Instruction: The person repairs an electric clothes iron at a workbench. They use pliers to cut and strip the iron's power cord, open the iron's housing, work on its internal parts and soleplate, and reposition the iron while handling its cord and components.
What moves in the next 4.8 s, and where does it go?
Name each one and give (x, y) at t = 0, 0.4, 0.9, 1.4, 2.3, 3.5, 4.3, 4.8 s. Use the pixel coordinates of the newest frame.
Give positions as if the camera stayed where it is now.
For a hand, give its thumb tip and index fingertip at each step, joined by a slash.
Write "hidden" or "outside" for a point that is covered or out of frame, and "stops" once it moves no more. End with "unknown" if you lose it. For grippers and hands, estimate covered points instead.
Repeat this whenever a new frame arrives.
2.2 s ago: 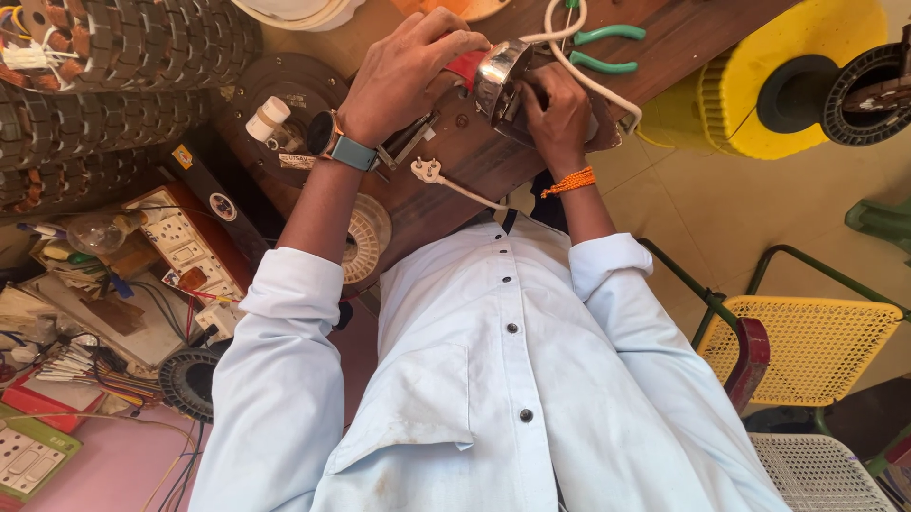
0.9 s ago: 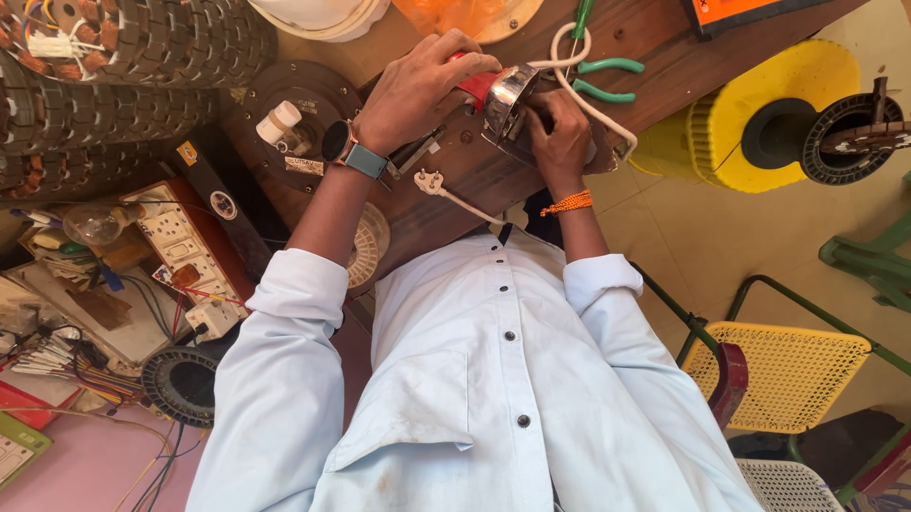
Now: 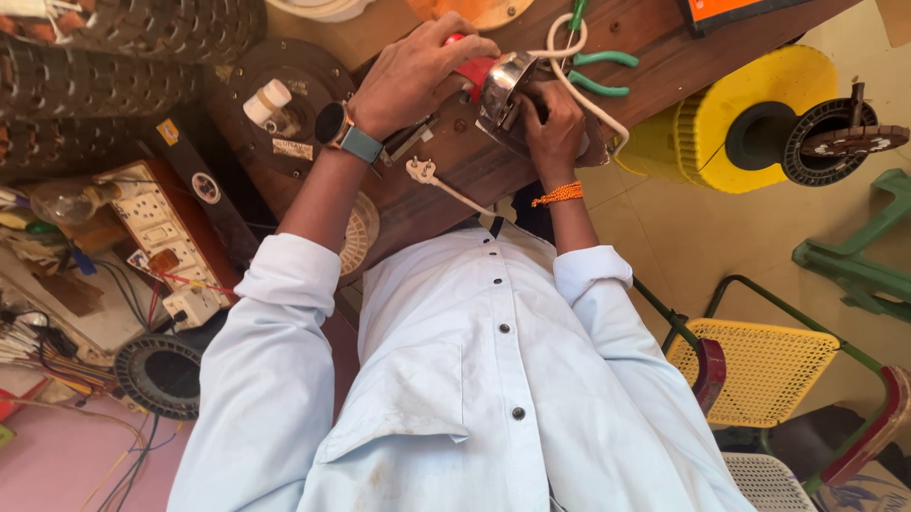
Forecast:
left hand: (466, 77)/(491, 48) (467, 76)/(490, 46) (454, 81)/(488, 48) (441, 74)/(418, 28) (481, 201)/(489, 186) (453, 29)/(439, 24) (445, 80)/(470, 42) (443, 76)/(472, 41)
right hand: (521, 98)/(529, 89) (524, 97)/(529, 89) outside unknown

